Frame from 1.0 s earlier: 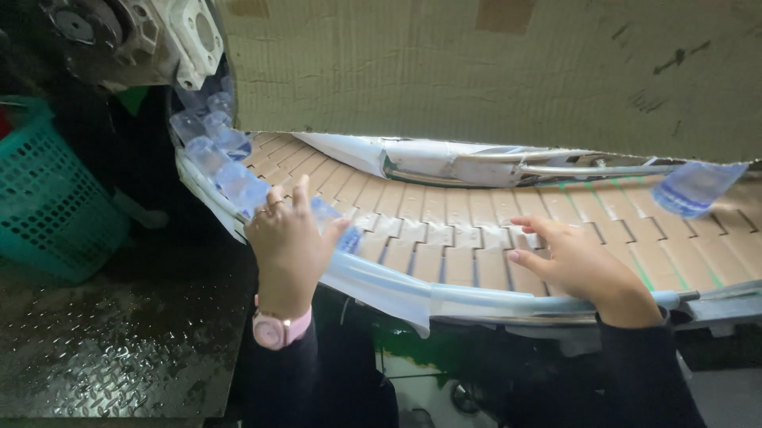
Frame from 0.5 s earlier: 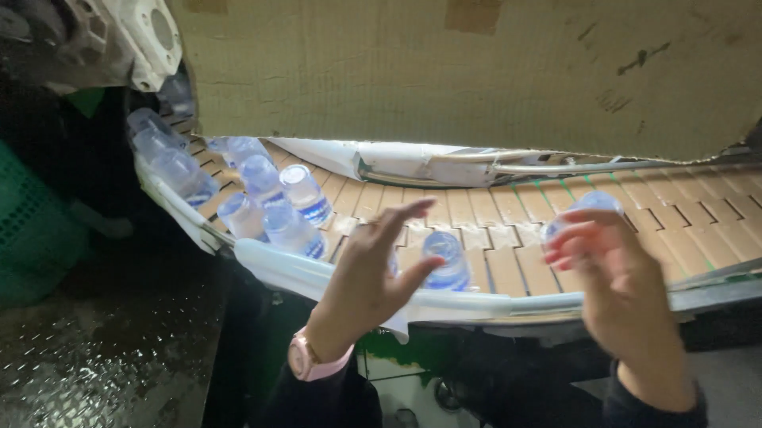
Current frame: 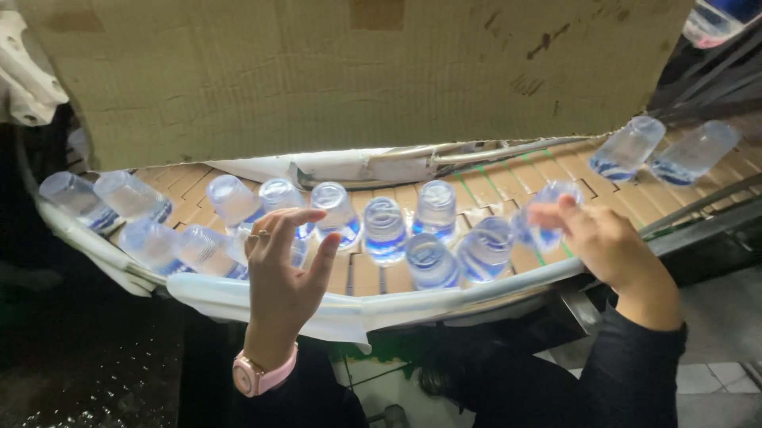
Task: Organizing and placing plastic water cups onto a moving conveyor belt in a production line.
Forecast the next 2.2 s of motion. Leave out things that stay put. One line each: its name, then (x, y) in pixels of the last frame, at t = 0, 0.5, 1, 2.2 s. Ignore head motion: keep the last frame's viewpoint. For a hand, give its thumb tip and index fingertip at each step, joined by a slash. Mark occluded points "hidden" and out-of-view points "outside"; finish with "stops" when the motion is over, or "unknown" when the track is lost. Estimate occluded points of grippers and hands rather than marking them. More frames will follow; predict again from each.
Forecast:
clear plastic water cup with blue lid: hidden (226, 251) (396, 237) hidden
clear plastic water cup with blue lid: (431, 262) (654, 196) hidden hidden
left hand: (336, 237)/(322, 220) (369, 257)/(346, 228) (373, 253)/(385, 209) (371, 254)/(359, 219)
right hand: (558, 206)/(531, 231) (651, 208)/(656, 194) (493, 212)/(515, 155) (480, 234)/(488, 179)

